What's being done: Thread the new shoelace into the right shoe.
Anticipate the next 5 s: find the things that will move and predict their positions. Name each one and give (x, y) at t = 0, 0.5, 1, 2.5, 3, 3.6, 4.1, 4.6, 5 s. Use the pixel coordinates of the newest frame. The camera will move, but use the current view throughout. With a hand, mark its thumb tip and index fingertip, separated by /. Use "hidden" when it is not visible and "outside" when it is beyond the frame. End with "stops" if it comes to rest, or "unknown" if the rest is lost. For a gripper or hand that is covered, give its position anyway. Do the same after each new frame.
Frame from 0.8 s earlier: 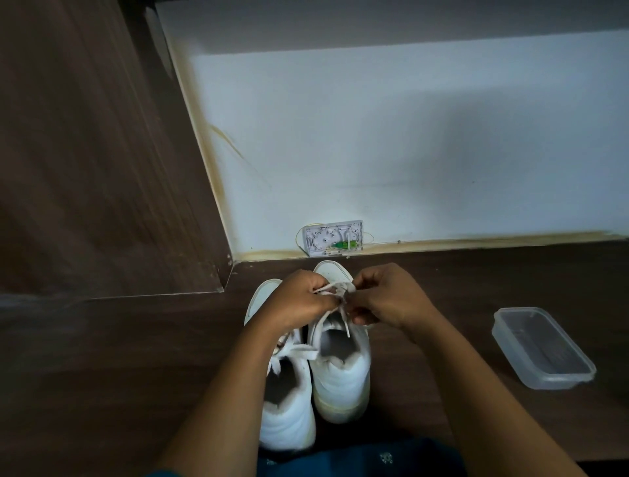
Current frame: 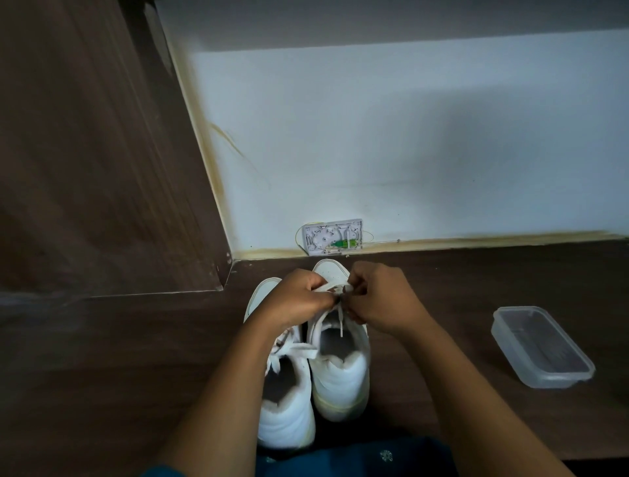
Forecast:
white shoelace: (338, 296) (337, 296) (334, 299) (329, 307) (329, 305) (337, 304) stops
left hand: (331, 298)/(328, 304) (339, 297)/(334, 302) (326, 308)/(338, 298) (320, 287)/(330, 291) (317, 275)/(322, 267) (323, 303)/(328, 276) (321, 307)/(329, 272) (327, 300)/(330, 298) (309, 304)/(323, 307)
right hand: (349, 295)/(353, 296) (344, 307)/(341, 300) (326, 312)/(345, 300) (347, 309)/(336, 304) (344, 313)/(340, 298) (350, 309)/(356, 306) (365, 318)/(363, 304) (353, 309)/(356, 305) (365, 302)/(356, 306)

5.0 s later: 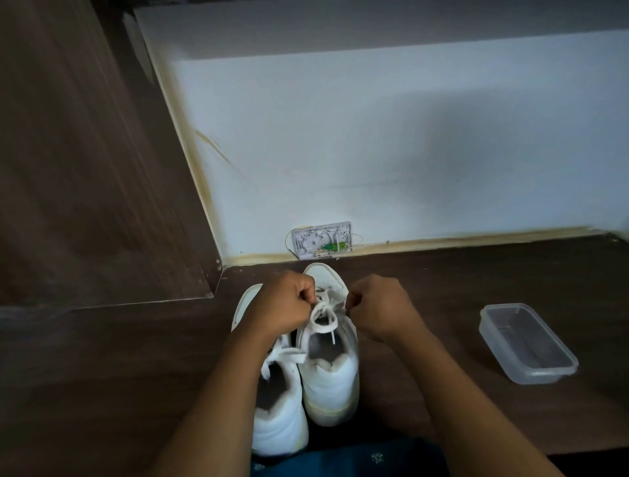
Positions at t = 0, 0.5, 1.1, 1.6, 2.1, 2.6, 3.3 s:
white sneaker (right foot): (327, 351) (327, 351) (326, 351) (332, 348) (329, 342) (431, 317) hidden
white sneaker (left foot): (272, 377) (272, 377) (264, 378) (272, 353) (270, 355) (351, 308) outside
white shoelace: (325, 309) (320, 308) (319, 309) (324, 309) (324, 302) (434, 267) hidden
left hand: (298, 308)/(311, 311) (298, 301)/(300, 298) (261, 376)/(266, 324) (275, 339)/(262, 299) (261, 361)/(265, 346) (322, 302)/(331, 290) outside
right hand: (353, 305)/(344, 309) (337, 298)/(340, 303) (332, 333)/(337, 327) (340, 328)/(342, 329) (331, 336)/(335, 321) (436, 319)/(429, 292) unknown

